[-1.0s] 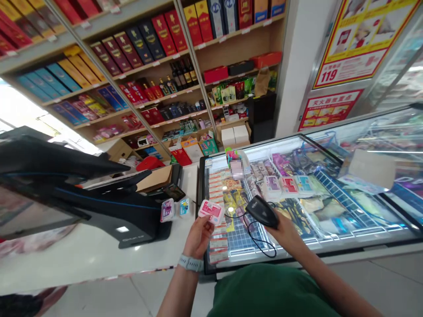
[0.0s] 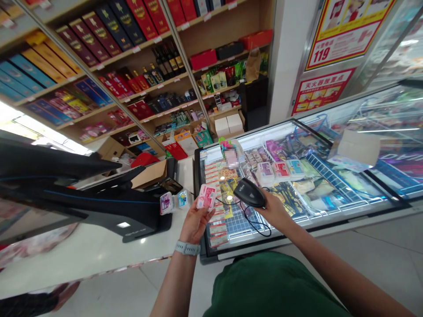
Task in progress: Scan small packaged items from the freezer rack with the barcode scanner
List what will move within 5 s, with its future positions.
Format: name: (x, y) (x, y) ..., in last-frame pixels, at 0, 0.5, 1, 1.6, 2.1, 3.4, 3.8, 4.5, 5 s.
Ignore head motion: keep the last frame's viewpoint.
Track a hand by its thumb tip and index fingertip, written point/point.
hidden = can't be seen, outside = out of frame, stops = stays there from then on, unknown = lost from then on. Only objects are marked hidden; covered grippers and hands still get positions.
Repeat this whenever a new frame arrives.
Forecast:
black barcode scanner: (249, 193) (243, 205) (238, 211) (239, 211) (236, 205) (241, 203) (241, 203) (237, 205) (237, 206)
small clear box with red label: (207, 197) (204, 192) (200, 191) (198, 189) (198, 183) (206, 180) stops
left hand: (209, 206)/(204, 196) (202, 201)/(199, 193) (199, 200)/(196, 194) (199, 199)/(195, 193) (196, 192)/(193, 185) (204, 189)/(201, 182) (205, 188)/(202, 182) stops
right hand: (255, 205)/(252, 195) (248, 218)/(246, 208) (247, 224)/(241, 211) (247, 223)/(242, 212) (242, 219)/(239, 207) (248, 216)/(244, 203) (248, 216)/(243, 203) (250, 215)/(243, 205) (248, 216)/(243, 207)

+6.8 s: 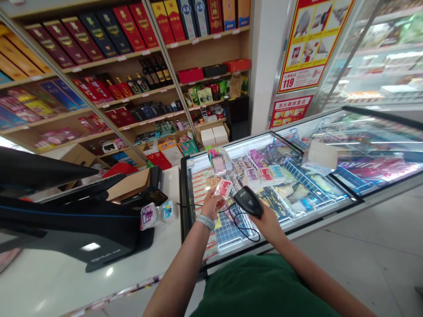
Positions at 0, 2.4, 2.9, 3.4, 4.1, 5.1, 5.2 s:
black barcode scanner: (248, 202) hidden hidden (233, 206) (229, 208) stops
small clear box with red label: (223, 188) hidden hidden (264, 174) stops
small clear box with purple label: (148, 215) (148, 215) (148, 215) (149, 213) (152, 214) (159, 212) (159, 211)

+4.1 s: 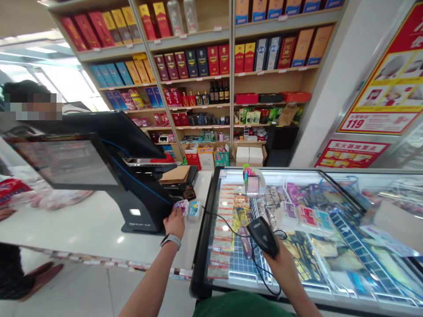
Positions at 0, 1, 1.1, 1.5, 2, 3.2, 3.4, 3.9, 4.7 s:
small clear box with purple label: (181, 207) (187, 207) (187, 207) (193, 206) (204, 216) (217, 210) (217, 208) (221, 205) (227, 198)
left hand: (182, 217)/(181, 208) (185, 215)/(189, 210) (186, 215)/(190, 211) (190, 207)/(189, 204) (203, 213)/(202, 210) (215, 218)/(212, 211) (215, 216)/(213, 210) (217, 214)/(214, 209) (224, 206)/(221, 201)

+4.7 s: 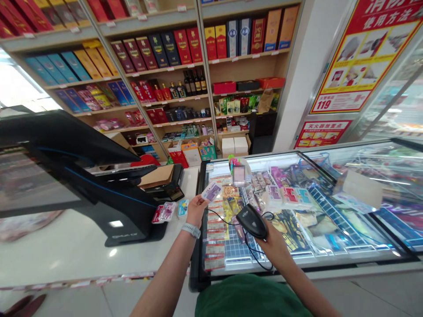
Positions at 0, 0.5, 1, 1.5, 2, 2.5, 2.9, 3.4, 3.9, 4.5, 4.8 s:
black barcode scanner: (252, 222) (249, 223) (249, 223) (250, 222) (249, 223) (249, 223) (249, 223) (250, 223) (250, 224) (256, 223) (265, 224)
small clear box with purple label: (211, 192) (214, 192) (216, 192) (217, 192) (218, 191) (218, 192) (218, 192) (217, 192) (218, 192) (232, 196) (243, 195)
left hand: (211, 201)/(207, 196) (213, 200)/(209, 195) (215, 200)/(211, 195) (216, 199)/(212, 194) (215, 200)/(212, 195) (216, 200)/(212, 195) (217, 200)/(212, 195) (216, 200)/(212, 195) (217, 200)/(213, 196) (232, 202)/(225, 196) (244, 202)/(237, 196)
right hand: (257, 234)/(255, 223) (256, 237)/(252, 223) (256, 237)/(253, 223) (256, 235)/(253, 222) (256, 236)/(252, 221) (256, 236)/(252, 222) (257, 237)/(253, 222) (257, 236)/(253, 222) (257, 236)/(253, 223) (262, 237)/(259, 223) (269, 237)/(267, 224)

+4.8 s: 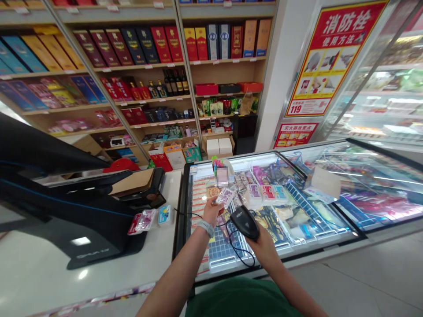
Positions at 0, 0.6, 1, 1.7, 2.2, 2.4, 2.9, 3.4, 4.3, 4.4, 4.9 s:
black barcode scanner: (245, 223) (256, 227) (258, 226) (257, 227) (254, 226) (250, 226) (242, 228) (232, 229) (225, 227) stops
small clear box with purple label: (225, 196) (248, 191) (252, 191) (256, 191) stops
left hand: (225, 203)/(219, 197) (249, 195)/(242, 191) (254, 201)/(251, 195) (253, 200)/(253, 199) (241, 205)/(242, 203) (234, 208)/(235, 205) (219, 217)/(221, 214) (188, 231)/(189, 227) (151, 228)/(145, 217) stops
right hand: (248, 235)/(246, 222) (260, 239)/(257, 223) (260, 237)/(259, 225) (259, 238)/(258, 225) (255, 237)/(254, 223) (252, 238)/(251, 225) (245, 239)/(243, 227) (237, 241)/(236, 231) (232, 239)/(229, 228) stops

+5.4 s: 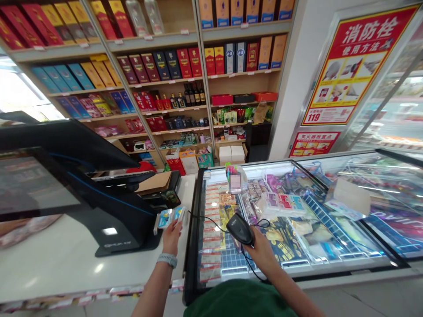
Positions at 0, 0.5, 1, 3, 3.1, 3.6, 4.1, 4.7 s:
small clear box with purple label: (178, 215) (195, 215) (199, 217) (209, 210) (210, 211) (212, 206) stops
left hand: (180, 221)/(179, 220) (190, 217)/(194, 215) (199, 222)/(197, 220) (207, 221)/(204, 215) (207, 219)/(203, 213) (209, 214)/(205, 208) stops

